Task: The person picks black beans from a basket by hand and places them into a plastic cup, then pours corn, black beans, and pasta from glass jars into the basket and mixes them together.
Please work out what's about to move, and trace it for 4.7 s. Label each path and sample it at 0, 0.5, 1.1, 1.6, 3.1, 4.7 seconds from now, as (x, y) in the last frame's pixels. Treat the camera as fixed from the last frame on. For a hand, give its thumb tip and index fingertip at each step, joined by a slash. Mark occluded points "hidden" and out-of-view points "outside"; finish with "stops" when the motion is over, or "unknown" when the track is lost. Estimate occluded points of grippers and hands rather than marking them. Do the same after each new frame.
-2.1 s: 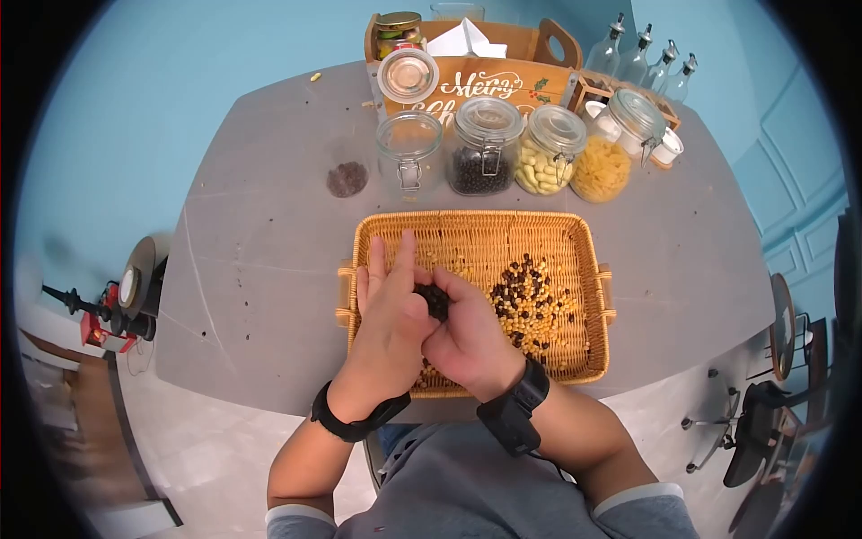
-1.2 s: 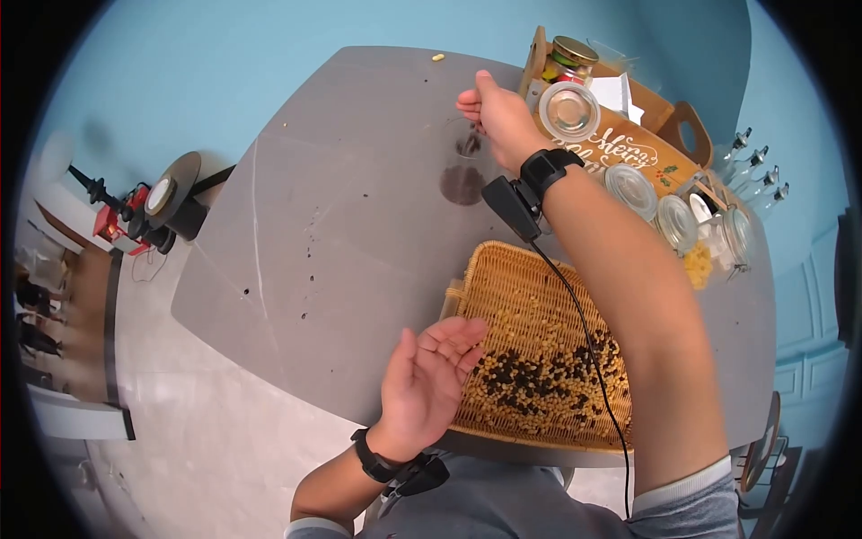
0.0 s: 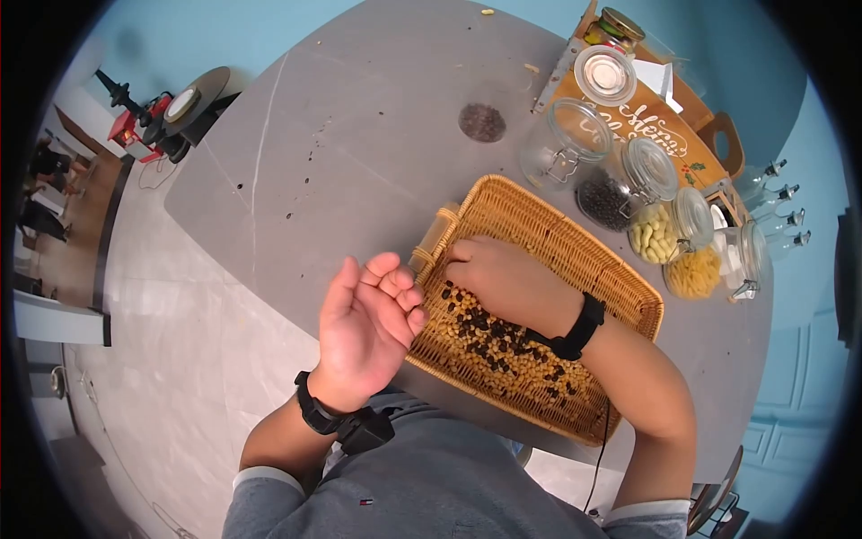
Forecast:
handful of black beans: hidden hidden (447, 294) (425, 284) (427, 300) hidden
left hand: (346, 258)/(390, 261) (396, 256)/(459, 262) (403, 257)/(462, 263) (378, 254)/(440, 250) (382, 267)/(444, 269) unknown
right hand: (467, 283)/(461, 281) (482, 287)/(458, 274) (477, 295)/(456, 280) (500, 263)/(497, 258) (477, 295)/(471, 283) (468, 299)/(465, 293)

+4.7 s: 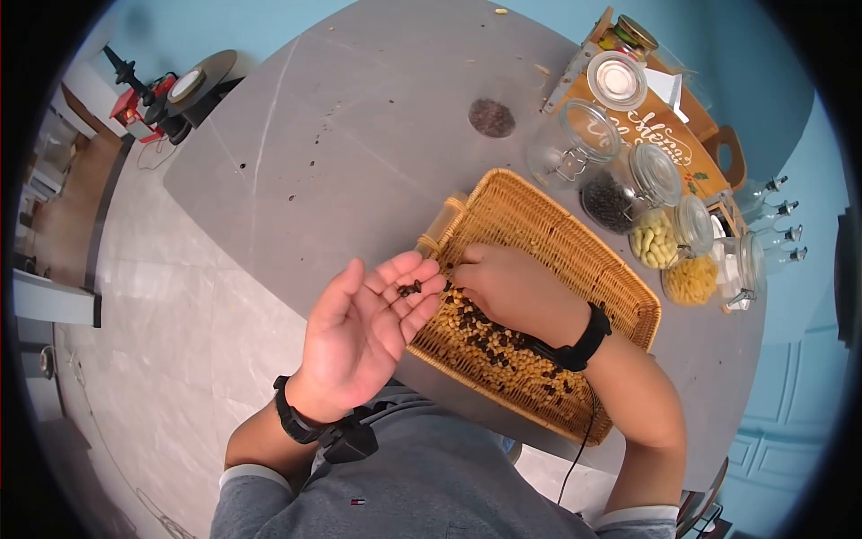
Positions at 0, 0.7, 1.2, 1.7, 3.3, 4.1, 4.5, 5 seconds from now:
handful of black beans: hidden (397, 290) (388, 296) (374, 289) hidden (437, 294) (451, 292) (454, 289)
right hand: (472, 290)/(469, 284) (462, 275)/(464, 271) (451, 286)/(458, 282) (439, 315)/(431, 308) (457, 291)/(453, 288) (491, 304)/(481, 301) (514, 290)/(510, 280) (501, 296)/(499, 291)

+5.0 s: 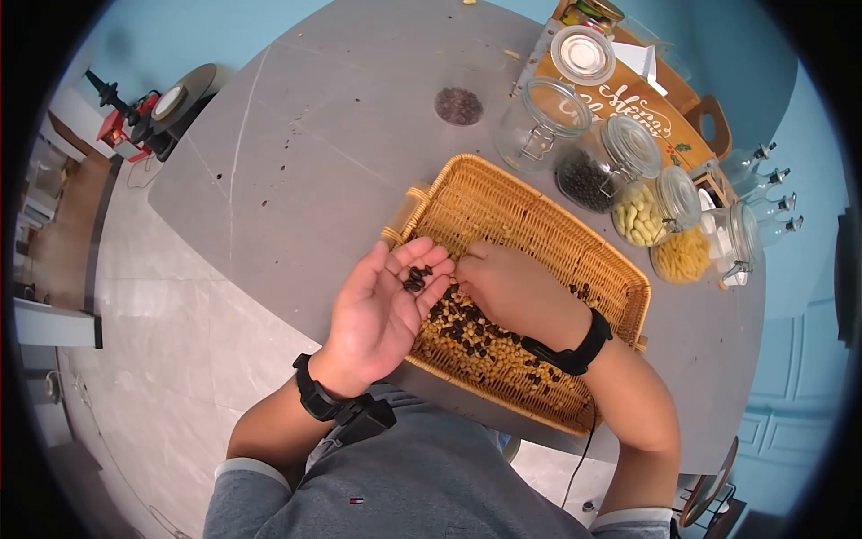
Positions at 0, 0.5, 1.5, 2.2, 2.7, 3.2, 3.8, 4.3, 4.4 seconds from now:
right hand: (473, 284)/(470, 279) (500, 269)/(490, 267) (501, 268)/(497, 260) (508, 272)/(499, 260) (495, 274)/(489, 265) (481, 276)/(487, 275) (473, 264)/(469, 259) (477, 256)/(476, 250) (477, 257)/(477, 249)

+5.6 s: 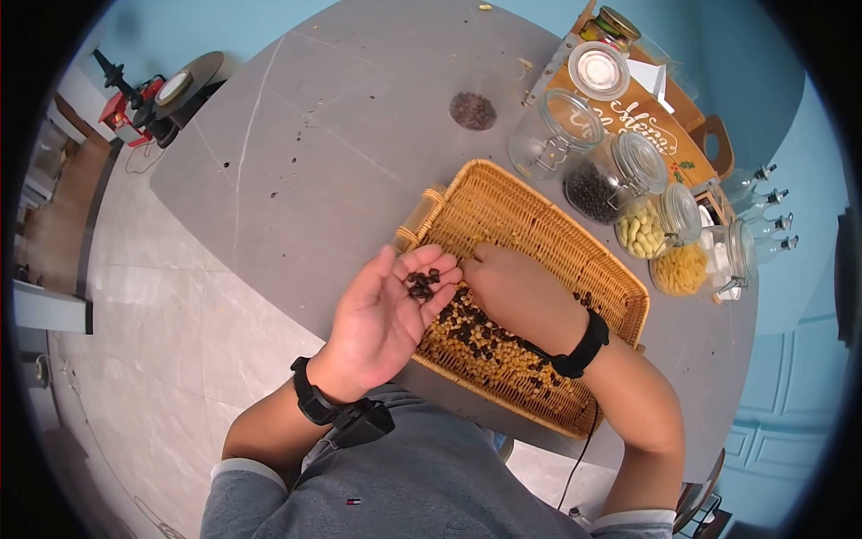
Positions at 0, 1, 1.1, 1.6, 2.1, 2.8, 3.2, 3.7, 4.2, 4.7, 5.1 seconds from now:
right hand: (478, 287)/(477, 281) (489, 276)/(491, 274) (488, 275)/(488, 274) (479, 298)/(472, 292) (482, 291)/(476, 287) (499, 295)/(493, 289) (501, 297)/(492, 291) (494, 307)/(487, 300) (498, 289)/(491, 282) (503, 310)/(496, 302) (513, 293)/(507, 284)

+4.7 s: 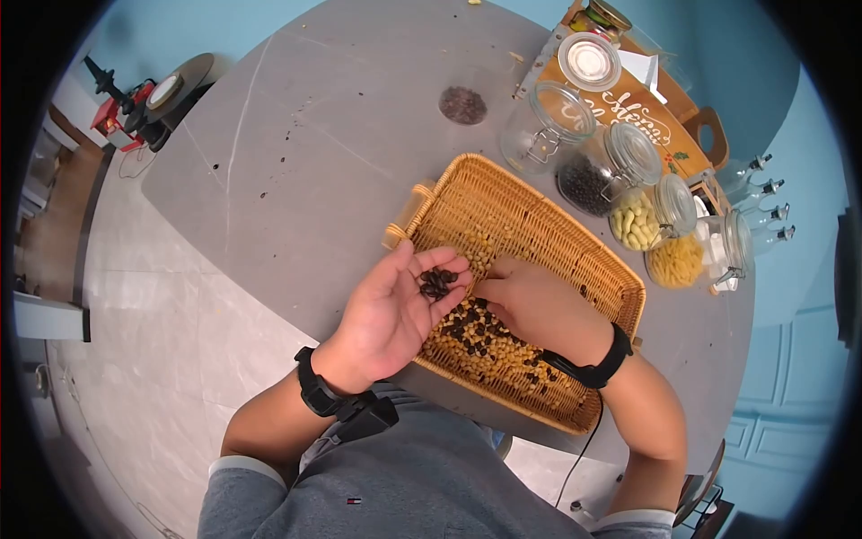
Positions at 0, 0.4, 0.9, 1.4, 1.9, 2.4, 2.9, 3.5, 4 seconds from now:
handful of black beans: (436, 283) (437, 284) (456, 289) (456, 284) (460, 280) (460, 281) hidden hidden (459, 280)
left hand: (403, 239)/(454, 252) (406, 239)/(453, 253) (429, 239)/(480, 263) (423, 236)/(472, 256) (431, 235)/(477, 255) (430, 233)/(479, 254) unknown
right hand: (497, 305)/(489, 297) (506, 288)/(499, 279) (519, 281)/(510, 269) (515, 278)/(511, 271) (503, 299)/(506, 292) (518, 281)/(516, 276) (518, 277)/(512, 271) (537, 281)/(533, 272) (528, 286)/(523, 275)

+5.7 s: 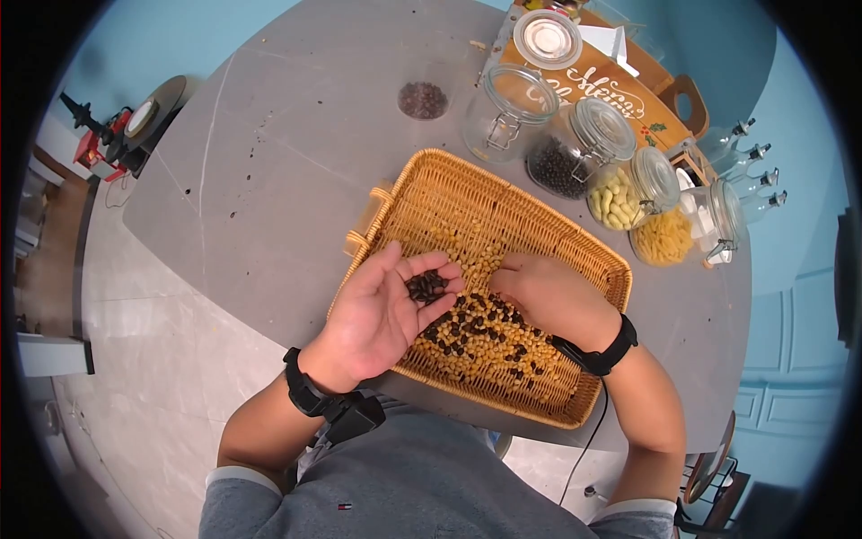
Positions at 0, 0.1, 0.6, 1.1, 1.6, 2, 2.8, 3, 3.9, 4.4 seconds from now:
right hand: (517, 296)/(505, 292) (517, 294)/(505, 287) (487, 290)/(482, 278) (517, 294)/(517, 286) (514, 307)/(500, 295) (486, 299)/(475, 283) (503, 308)/(499, 300) (506, 308)/(499, 300) (487, 302)/(482, 294) (484, 275)/(465, 273)

